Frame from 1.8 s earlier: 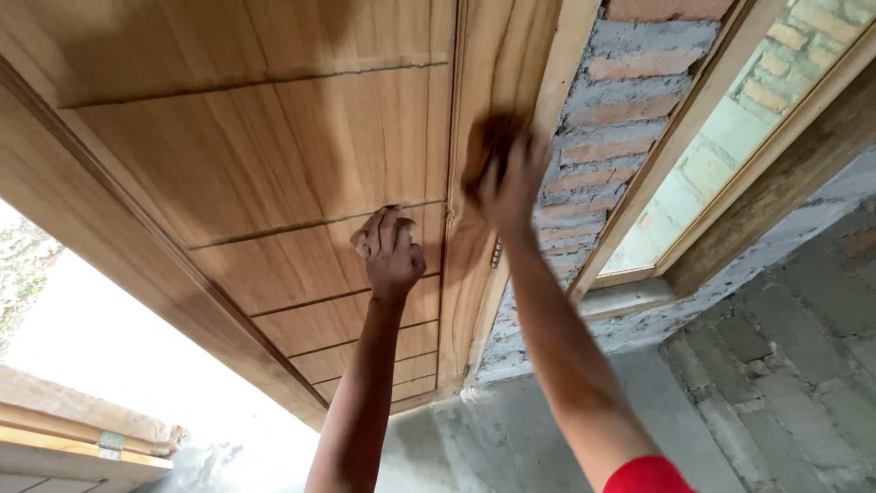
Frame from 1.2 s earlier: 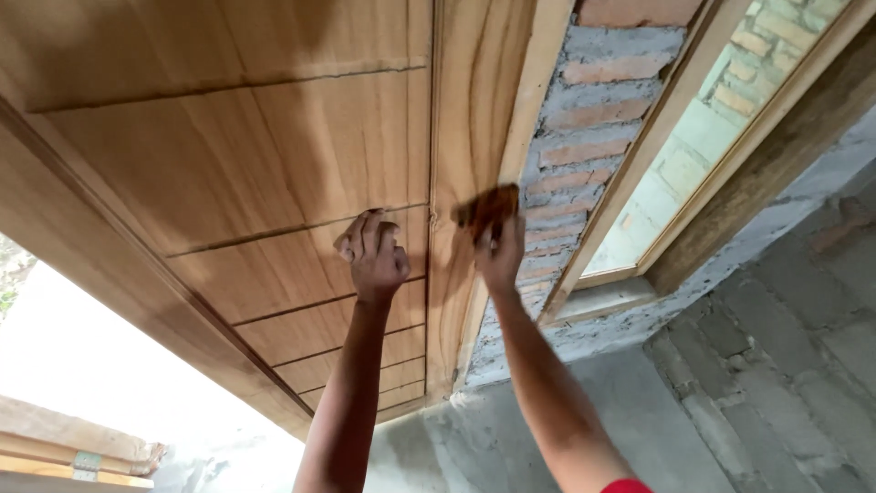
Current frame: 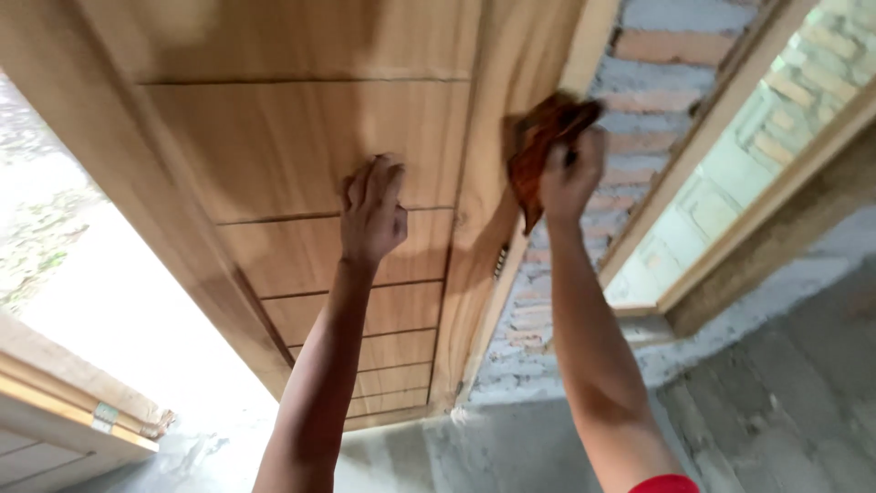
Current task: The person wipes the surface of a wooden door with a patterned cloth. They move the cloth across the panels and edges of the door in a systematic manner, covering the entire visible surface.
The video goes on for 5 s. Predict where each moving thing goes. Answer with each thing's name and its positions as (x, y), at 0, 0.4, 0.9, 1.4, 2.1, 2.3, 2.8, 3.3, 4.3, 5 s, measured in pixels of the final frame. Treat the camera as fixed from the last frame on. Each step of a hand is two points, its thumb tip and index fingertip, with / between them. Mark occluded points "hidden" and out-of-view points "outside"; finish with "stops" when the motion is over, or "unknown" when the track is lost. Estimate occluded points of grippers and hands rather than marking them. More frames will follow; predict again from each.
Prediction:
orange and black patterned cloth: (545, 144) (427, 109) (421, 128) (191, 134) (354, 140) (271, 178) (418, 124) (295, 82) (420, 78) (185, 221)
left hand: (395, 203)/(404, 167) (328, 195)/(329, 154) (243, 179)/(236, 144) (202, 166)/(177, 125) (165, 125)/(35, 93) (171, 121)/(45, 83) (145, 118)/(16, 85) (138, 126)/(7, 91) (137, 128)/(17, 95) (107, 130)/(18, 98)
right hand: (556, 146)/(557, 144) (428, 123)/(442, 122) (432, 127)/(431, 123) (220, 160)/(201, 145) (346, 157)/(348, 155) (258, 194)/(262, 171) (415, 144)/(413, 148) (289, 75)/(301, 61) (419, 111)/(432, 79) (189, 192)/(200, 163)

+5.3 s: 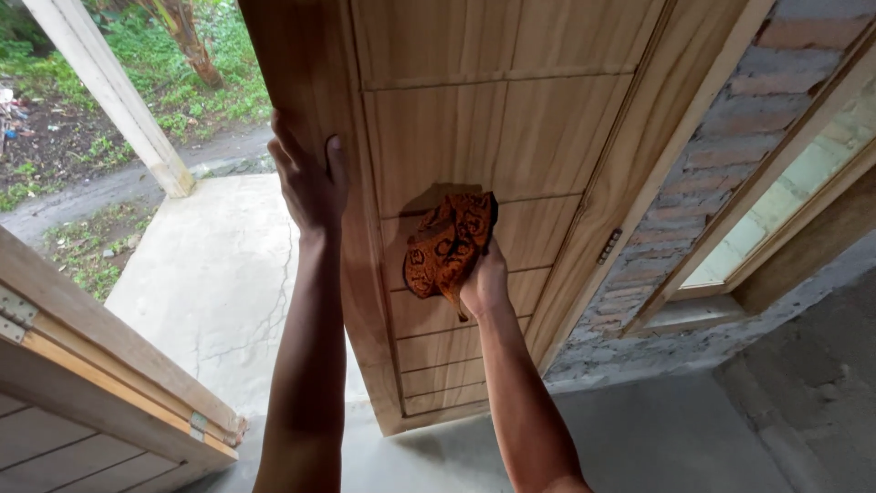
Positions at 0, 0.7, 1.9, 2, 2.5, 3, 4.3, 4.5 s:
orange and black patterned cloth: (449, 246) (434, 268) (349, 29) (357, 48) outside (349, 60) (374, 58) (451, 27)
left hand: (336, 140)/(274, 116) (334, 140)/(272, 114) (335, 148)/(281, 118) (328, 145)/(275, 115) (298, 70)/(299, 95) (296, 75)/(298, 98) (299, 89)/(300, 109) (300, 89)/(300, 109)
right hand: (478, 228)/(465, 212) (443, 239)/(464, 274) (339, 94)/(340, 27) (346, 112)/(340, 55) (330, 41)/outside (339, 94)/(337, 47) (363, 87)/(356, 31) (416, 74)/(444, 8)

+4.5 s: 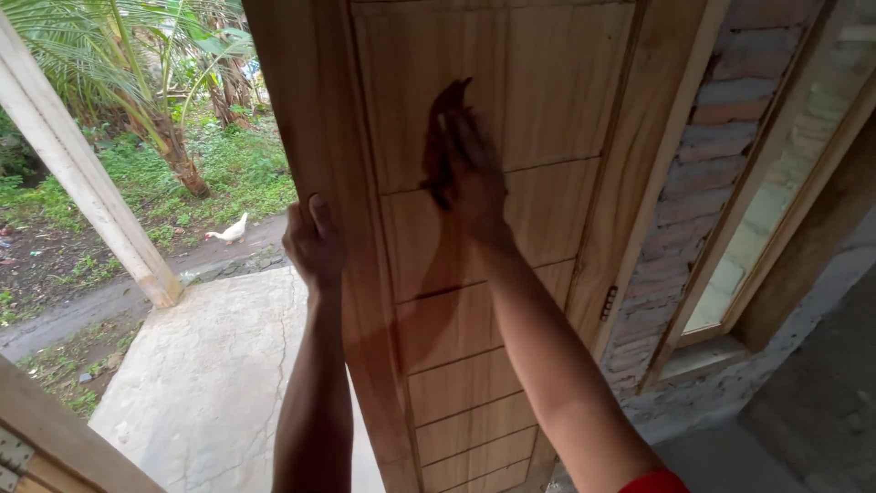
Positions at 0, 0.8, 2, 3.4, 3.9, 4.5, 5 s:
orange and black patterned cloth: (449, 130) (431, 137) (371, 57) (523, 19) (598, 2) (692, 22) (617, 24)
left hand: (317, 195)/(315, 213) (324, 192)/(319, 212) (372, 100)/(366, 71) (558, 24)/(550, 4) (642, 8)/outside (681, 61)/(710, 34) (609, 53)/(623, 8)
right hand: (420, 171)/(442, 116) (427, 189)/(424, 143) (518, 175)/(509, 132) (600, 102)/(618, 59) (595, 116)/(606, 77) (610, 115)/(605, 95) (607, 121)/(611, 82)

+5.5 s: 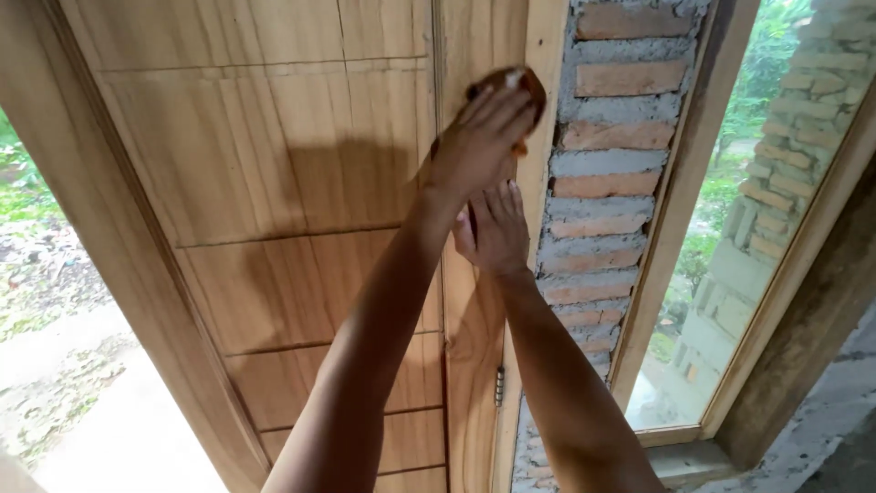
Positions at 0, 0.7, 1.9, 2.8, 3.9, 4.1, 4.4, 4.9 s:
orange and black patterned cloth: (511, 99) (443, 68) (559, 133) (475, 59) (474, 212) (477, 187) (472, 138) (460, 103)
left hand: (520, 135)/(528, 96) (434, 82)/(429, 74) (545, 149)/(558, 119) (457, 83)/(470, 31) (464, 236)/(466, 215) (468, 191)/(468, 168) (458, 132)/(449, 106) (457, 127)/(448, 80)
right hand: (461, 211)/(474, 183) (460, 209)/(476, 167) (471, 215)/(484, 184) (475, 209)/(488, 166) (485, 218)/(487, 184) stops

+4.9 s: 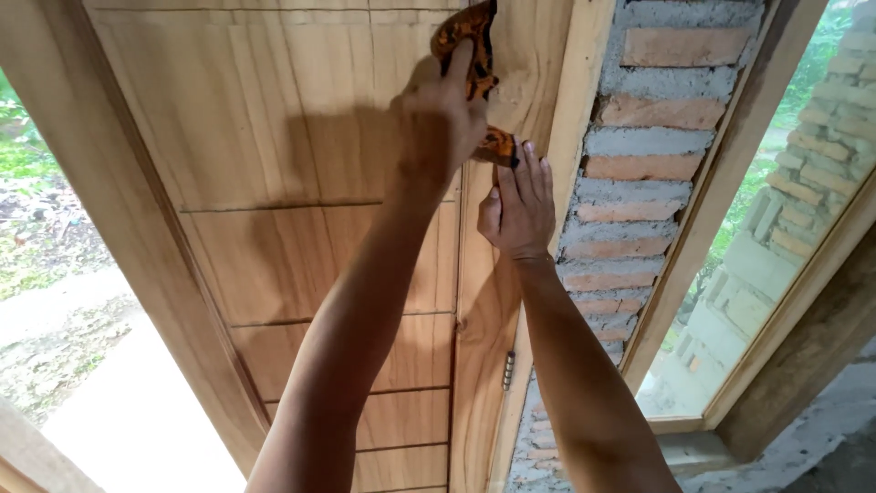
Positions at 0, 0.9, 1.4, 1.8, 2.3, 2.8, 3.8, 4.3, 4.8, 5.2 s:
orange and black patterned cloth: (474, 66) (497, 207) (489, 264) (461, 374) (423, 408) (391, 415) (366, 431) (395, 443) (406, 443) (413, 427)
left hand: (469, 93)/(462, 38) (516, 207)/(487, 195) (503, 268)/(484, 267) (458, 366)/(467, 349) (415, 414)/(425, 397) (373, 411)/(386, 391) (360, 433)/(373, 413) (357, 415)/(359, 387) (373, 419)/(383, 416) (384, 426)/(392, 415)
right hand: (497, 193)/(501, 152) (511, 185)/(507, 148) (509, 300)/(503, 316) (496, 369)/(491, 356) (468, 400)/(503, 366) (418, 412)/(463, 380) (394, 421)/(396, 413) (419, 406)/(410, 423) (448, 401)/(440, 397) (437, 402)/(431, 380)

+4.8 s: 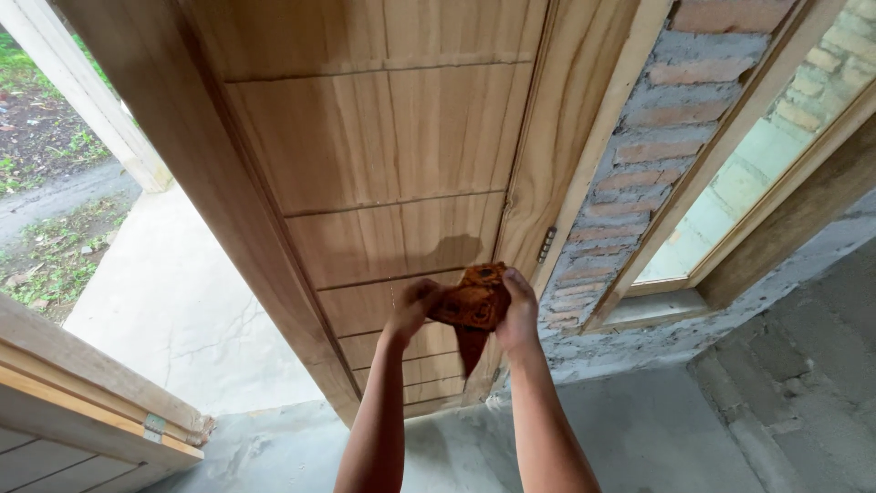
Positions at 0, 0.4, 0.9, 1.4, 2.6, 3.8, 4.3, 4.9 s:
orange and black patterned cloth: (472, 307) (485, 290) (469, 278) (578, 114) (521, 174) (626, 64) (570, 190) (549, 184)
left hand: (442, 289)/(446, 288) (458, 292)/(453, 286) (461, 254)/(465, 246) (393, 158)/(396, 138) (407, 116)/(408, 67) (411, 124)/(407, 68) (436, 246)/(436, 208) (331, 239)/(314, 205)
right hand: (508, 270)/(498, 268) (508, 268)/(496, 252) (516, 270)/(505, 271) (574, 130)/(601, 96) (513, 177)/(524, 151) (609, 96)/(617, 55) (571, 195)/(592, 172) (536, 192)/(546, 180)

